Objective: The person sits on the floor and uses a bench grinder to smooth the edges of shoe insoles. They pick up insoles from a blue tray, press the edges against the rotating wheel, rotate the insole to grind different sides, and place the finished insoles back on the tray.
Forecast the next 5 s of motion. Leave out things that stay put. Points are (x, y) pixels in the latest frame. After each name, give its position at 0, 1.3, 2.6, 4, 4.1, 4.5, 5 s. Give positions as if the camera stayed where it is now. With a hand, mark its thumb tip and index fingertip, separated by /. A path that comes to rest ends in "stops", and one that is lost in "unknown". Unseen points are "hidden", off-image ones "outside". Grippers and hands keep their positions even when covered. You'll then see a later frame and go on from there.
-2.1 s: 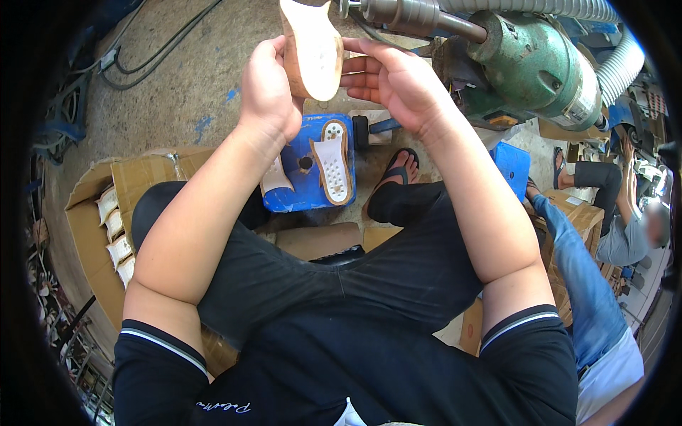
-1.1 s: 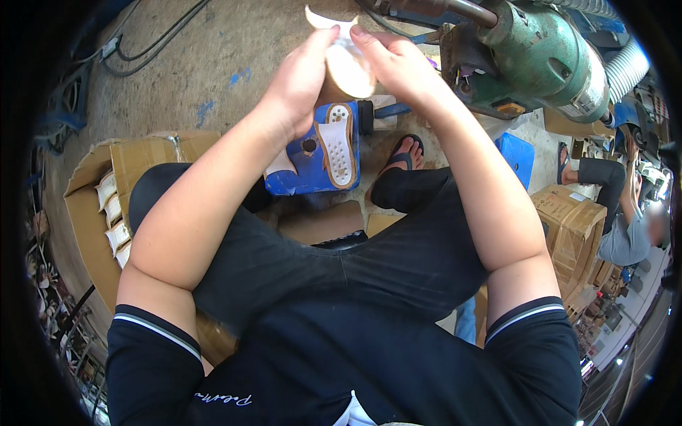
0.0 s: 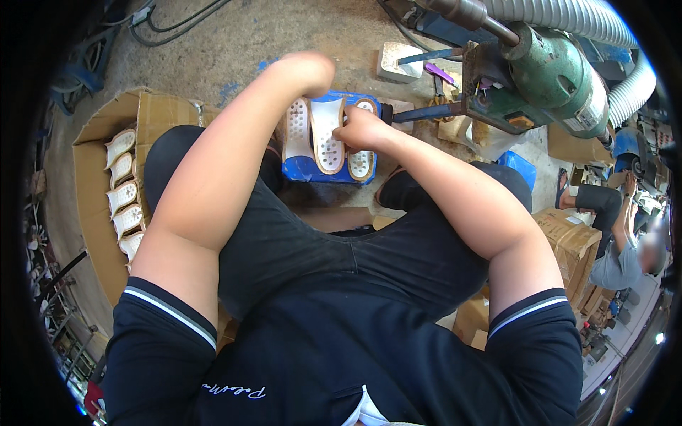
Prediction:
white insole with cork-patterned edge: (327, 134) (309, 130) stops
white insole with cork-patterned edge: (360, 150) (371, 125) (406, 52) (386, 33) (385, 38) (395, 40) (398, 33)
left hand: (311, 90)/(311, 83) (352, 83)/(326, 78) (348, 7)/(389, 13) outside/(381, 2) (345, 2)/(379, 9) (343, 6)/(386, 11) outside/(389, 3)
right hand: (336, 137)/(339, 122) (359, 142)/(398, 100) (412, 66)/(398, 38) (398, 46)/(388, 21) (402, 56)/(395, 25) (417, 61)/(407, 21) (419, 48)/(406, 15)

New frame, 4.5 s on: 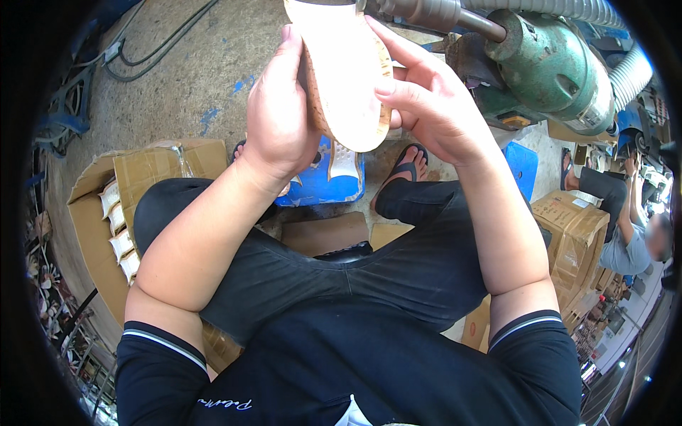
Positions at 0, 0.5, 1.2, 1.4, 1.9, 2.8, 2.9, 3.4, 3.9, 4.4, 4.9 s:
white insole with cork-patterned edge: (343, 70) (346, 61) (339, 69) (339, 75) (342, 54) (329, 32) (325, 24) (335, 46) (331, 37) (329, 18) (333, 35)
left hand: (281, 35)/(337, 24) (286, 24)/(340, 14) (291, 36)/(341, 35) (288, 42)/(340, 38) (288, 27)/(341, 20) outside outside (299, 11)/(339, 13) outside outside (296, 8)/(332, 5)
right hand: (377, 90)/(365, 31) (378, 71)/(364, 23) (366, 94)/(352, 42) (372, 108)/(354, 44) (376, 68)/(362, 31) (357, 33)/(335, 14) (355, 28)/(332, 13) (367, 72)/(349, 36) (363, 55)/(347, 23) (364, 28)/(343, 15) (355, 86)/(349, 31)

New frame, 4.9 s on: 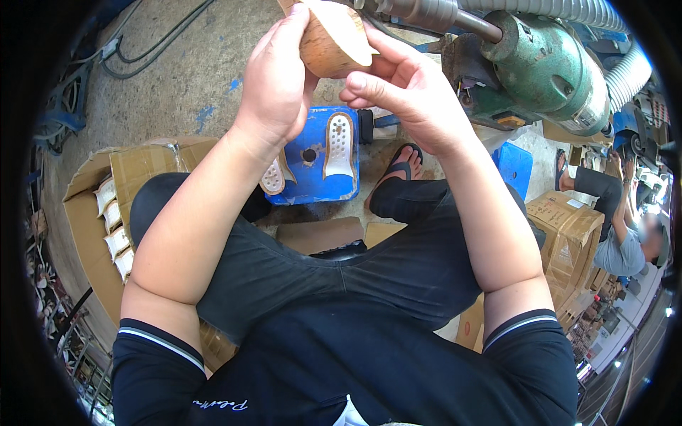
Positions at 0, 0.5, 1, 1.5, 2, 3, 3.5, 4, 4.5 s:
white insole with cork-patterned edge: (331, 34) (337, 26) (332, 12) (336, 25) (335, 17) (325, 12) (325, 12) (326, 10) (320, 5)
left hand: (295, 6)/(331, 4) outside outside outside/(339, 1) outside outside (308, 9)/(319, 1) outside outside
right hand: (351, 84)/(346, 30) (344, 54)/(336, 26) (338, 33)/(328, 21) (339, 58)/(340, 34) (341, 43)/(337, 24) (344, 43)/(339, 24) (344, 39)/(340, 30) (337, 32)/(333, 27) (335, 27)/(333, 20)

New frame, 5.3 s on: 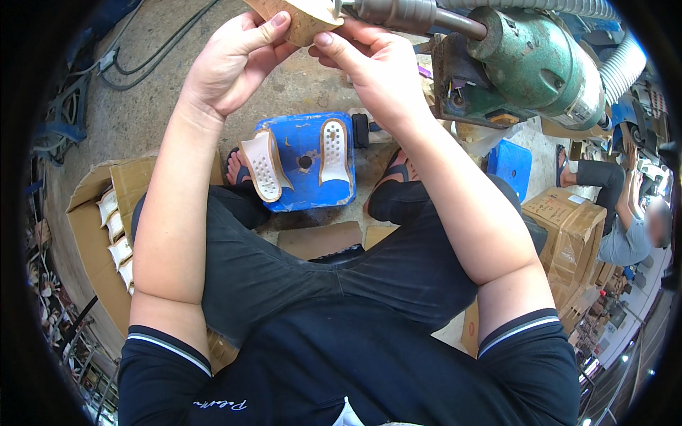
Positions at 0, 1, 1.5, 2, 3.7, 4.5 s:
white insole with cork-patterned edge: (298, 15) (272, 9) (267, 15) (266, 13) (278, 51) (285, 53)
left hand: (273, 15)/(294, 4) (284, 24)/outside (298, 39)/(298, 20) (285, 33)/(286, 14) (327, 52)/(317, 30) (326, 32)/(323, 2)
right hand: (319, 40)/(315, 28) (325, 33)/(317, 24) (323, 43)/(318, 29) (318, 41)/(318, 24) (333, 37)/(319, 25) (336, 30)/(319, 19)

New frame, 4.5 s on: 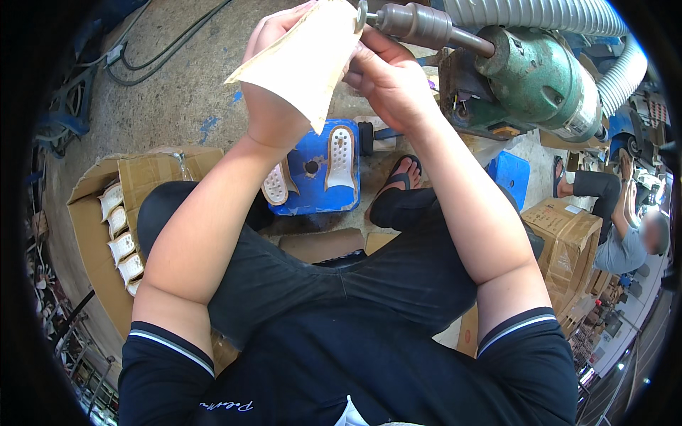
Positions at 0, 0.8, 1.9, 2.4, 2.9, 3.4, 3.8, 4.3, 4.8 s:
white insole with cork-patterned edge: (307, 60) (331, 71) (334, 55) (334, 29) (335, 63) (337, 50) (337, 32) (326, 34) (332, 35)
left hand: (350, 43)/(350, 14) (322, 65)/(316, 24) (306, 2)/(349, 17) outside (301, 26)/(349, 32) (300, 9)/(353, 15) outside (304, 6)/(331, 11) (315, 4)/(348, 11)
right hand: (355, 41)/(338, 29) (350, 74)/(346, 48) (356, 83)/(355, 42) (359, 44)/(350, 26) (384, 82)/(357, 51) (386, 72)/(361, 43) (386, 51)/(364, 34) (374, 54)/(354, 38) (383, 60)/(361, 37)

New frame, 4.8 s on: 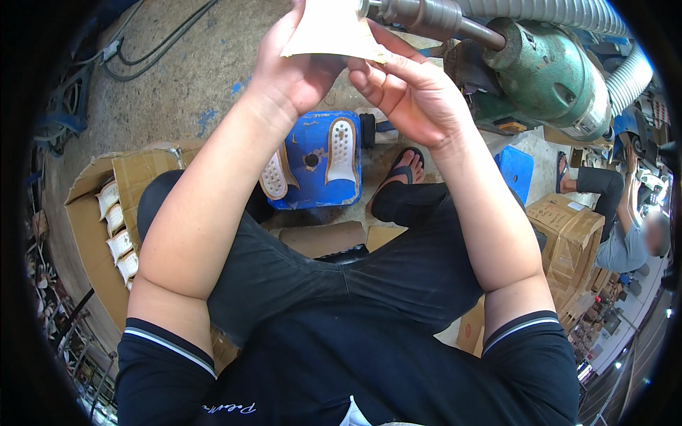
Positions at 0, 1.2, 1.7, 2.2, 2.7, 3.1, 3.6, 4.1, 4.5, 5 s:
white insole with cork-patterned edge: (332, 23) (331, 15) (326, 8) (319, 3) (323, 11) (329, 8) (323, 6) (320, 6) (311, 3) (321, 22)
right hand: (387, 50)/(363, 26) (383, 39)/(363, 25) (371, 28)/(359, 15) (367, 15)/(355, 11) (370, 32)/(354, 23) (380, 33)/(367, 21) (374, 25)/(363, 20) (369, 24)/(359, 18) (365, 22)/(352, 18) (369, 53)/(353, 50)

